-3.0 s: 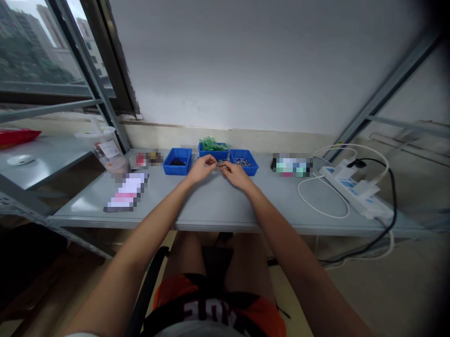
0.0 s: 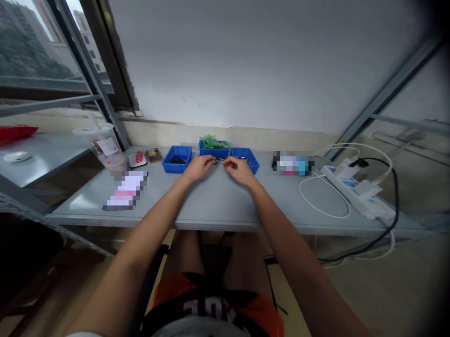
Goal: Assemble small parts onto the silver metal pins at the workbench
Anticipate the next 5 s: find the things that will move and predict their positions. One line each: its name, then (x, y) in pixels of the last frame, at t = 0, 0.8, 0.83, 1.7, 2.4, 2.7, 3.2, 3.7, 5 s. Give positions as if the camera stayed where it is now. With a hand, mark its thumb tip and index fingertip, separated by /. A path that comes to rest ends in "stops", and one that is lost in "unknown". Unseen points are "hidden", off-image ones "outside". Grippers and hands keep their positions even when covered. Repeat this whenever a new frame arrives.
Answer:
left hand: (215, 163)/(217, 163) (215, 168)/(211, 168) (215, 168)/(212, 167) (212, 170)/(211, 172) (217, 171)/(216, 173) (220, 169)/(220, 170) (220, 166)/(221, 166) (219, 172)/(220, 172) (216, 173)/(218, 174)
right hand: (228, 168)/(224, 167) (221, 176)/(218, 176) (221, 177)/(218, 176) (219, 174)/(219, 171) (219, 173)/(219, 178) (221, 172)/(218, 174) (221, 170)/(218, 173) (220, 168)/(219, 170) (223, 169)/(220, 165)

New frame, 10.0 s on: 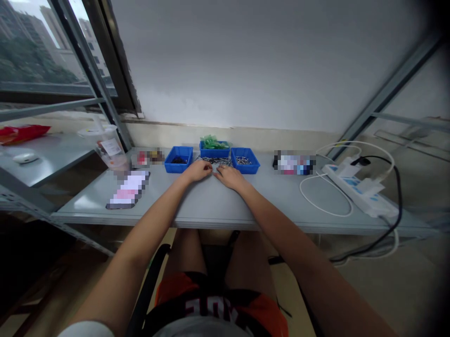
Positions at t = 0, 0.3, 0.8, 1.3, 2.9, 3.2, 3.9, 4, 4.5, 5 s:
silver metal pin: hidden hidden hidden hidden (215, 176) (214, 175) (222, 164) (222, 166) (222, 167) (218, 169)
left hand: (210, 170)/(212, 171) (212, 171)/(213, 172) (210, 171)/(212, 170) (210, 173)/(212, 174) (186, 157)/(185, 155) (186, 154)/(182, 151) (223, 160)/(223, 163) (218, 166)/(218, 170) (213, 173)/(215, 175) (215, 166)/(215, 168)
right hand: (214, 173)/(216, 172) (215, 174)/(214, 170) (220, 174)/(218, 176) (221, 172)/(220, 174) (219, 173)/(217, 174) (219, 173)/(217, 174) (222, 168)/(220, 170) (222, 168)/(221, 171) (223, 166)/(221, 169) (219, 171)/(220, 177)

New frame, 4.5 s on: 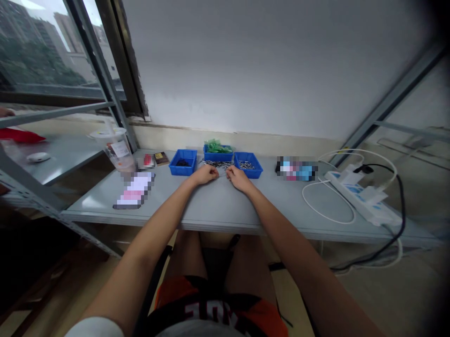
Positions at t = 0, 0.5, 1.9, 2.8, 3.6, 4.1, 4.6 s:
left hand: (218, 177)/(219, 178) (219, 170)/(220, 172) (225, 169)/(226, 171) stops

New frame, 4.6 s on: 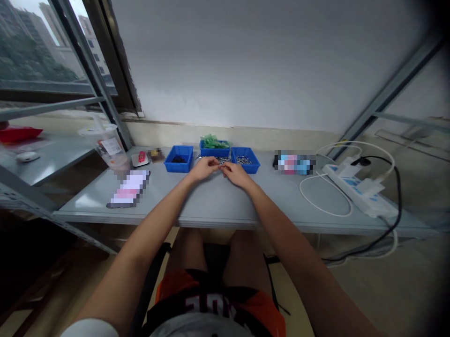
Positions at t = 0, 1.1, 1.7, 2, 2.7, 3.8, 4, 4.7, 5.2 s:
right hand: (221, 168)/(220, 172) (225, 165)/(222, 169) (221, 170)/(220, 174) (222, 170)/(220, 174) (222, 168)/(221, 172) (225, 162)/(222, 163) (225, 163)/(222, 163) (226, 163)/(222, 165) (223, 164)/(221, 168)

